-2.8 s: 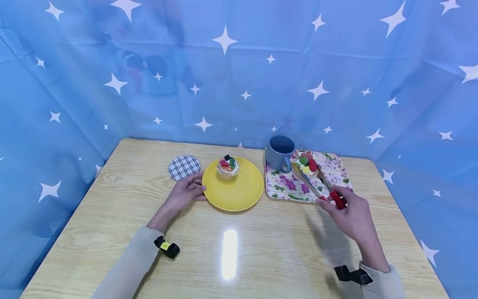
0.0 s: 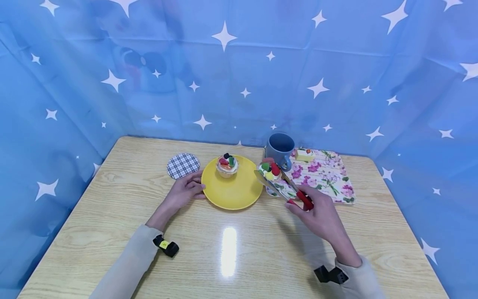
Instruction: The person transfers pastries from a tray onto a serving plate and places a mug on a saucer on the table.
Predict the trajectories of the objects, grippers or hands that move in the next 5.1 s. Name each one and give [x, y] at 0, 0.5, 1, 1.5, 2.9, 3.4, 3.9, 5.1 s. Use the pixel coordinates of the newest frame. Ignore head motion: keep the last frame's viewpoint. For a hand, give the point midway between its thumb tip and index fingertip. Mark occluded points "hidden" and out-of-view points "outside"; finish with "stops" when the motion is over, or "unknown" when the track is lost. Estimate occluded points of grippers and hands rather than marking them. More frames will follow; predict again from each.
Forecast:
metal tongs with red handles: [290, 192] [283, 194] [277, 196] [272, 199] [255, 202] [252, 203] [252, 203] [260, 203]
round fruit tart with yellow, green and red topping: [270, 172] [262, 175] [256, 178] [250, 182] [234, 187] [229, 190] stops
right hand: [296, 197] [290, 198] [284, 201] [279, 204] [262, 206] [258, 207] [258, 208] [265, 207]

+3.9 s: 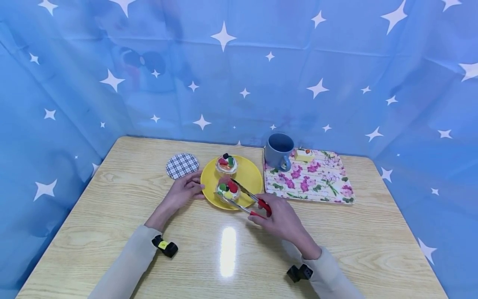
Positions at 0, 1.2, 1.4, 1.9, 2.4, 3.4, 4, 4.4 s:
metal tongs with red handles: [252, 203] [259, 203] [260, 203] [265, 197] [270, 190] [285, 179] [296, 173] [301, 170]
right hand: [257, 208] [265, 207] [266, 206] [271, 202] [276, 194] [291, 182] [301, 175] [307, 173]

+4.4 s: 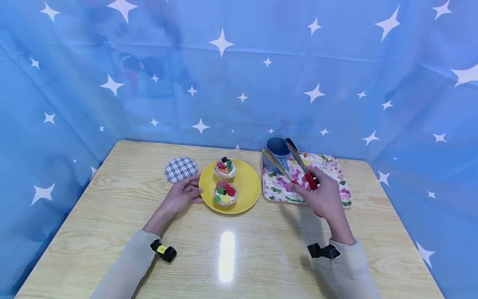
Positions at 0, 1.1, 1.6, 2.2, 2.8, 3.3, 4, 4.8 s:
metal tongs with red handles: [299, 173] [308, 170] [313, 169] [318, 169] [319, 172] [319, 176] [316, 178] [313, 179]
right hand: [304, 176] [314, 172] [318, 171] [324, 170] [327, 173] [326, 176] [323, 180] [320, 182]

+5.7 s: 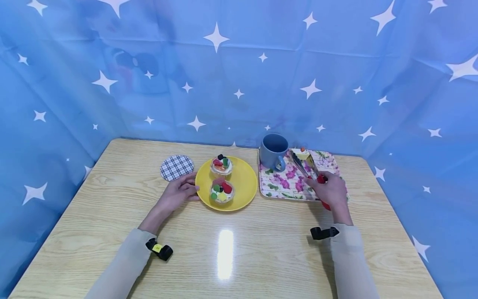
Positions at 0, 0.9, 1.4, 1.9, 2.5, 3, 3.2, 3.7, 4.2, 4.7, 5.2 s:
metal tongs with red handles: [312, 174] [319, 171] [321, 169] [321, 168] [319, 166] [313, 167] [310, 167] [300, 169] [292, 171] [284, 175] [275, 180]
small rectangular yellow and white cake slice: [300, 154] [304, 150] [306, 147] [304, 144] [300, 140] [292, 141] [288, 142] [279, 144] [269, 147] [259, 153] [252, 159]
right hand: [319, 176] [326, 173] [328, 171] [328, 169] [325, 167] [321, 169] [317, 170] [308, 171] [300, 173] [291, 176] [284, 182]

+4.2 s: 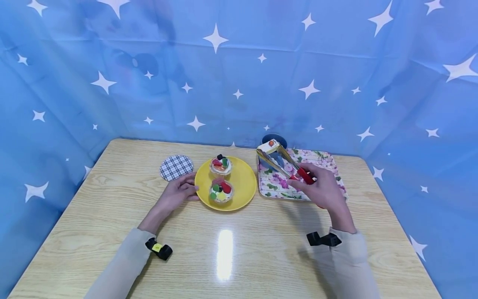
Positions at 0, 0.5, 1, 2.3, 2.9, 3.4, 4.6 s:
metal tongs with red handles: [291, 171] [283, 175] [274, 180] [263, 186] [260, 188] [262, 187] [270, 186]
small rectangular yellow and white cake slice: [268, 147] [258, 153] [251, 159] [241, 173] [239, 176] stops
right hand: [299, 173] [290, 176] [283, 182] [273, 190] [271, 194] [272, 193] [278, 191]

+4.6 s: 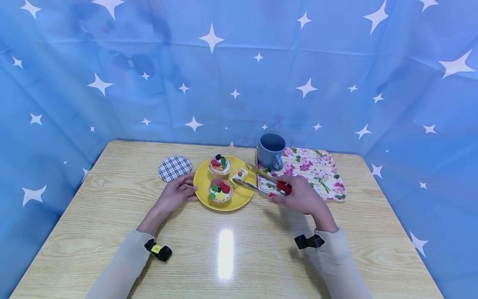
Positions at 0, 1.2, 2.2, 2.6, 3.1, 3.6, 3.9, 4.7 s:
metal tongs with red handles: [269, 185] [284, 177] [305, 175] [315, 180] [323, 184] [327, 188] [331, 193] [339, 204]
right hand: [276, 190] [289, 177] [312, 177] [321, 180] [328, 184] [333, 191] [337, 195] [347, 204]

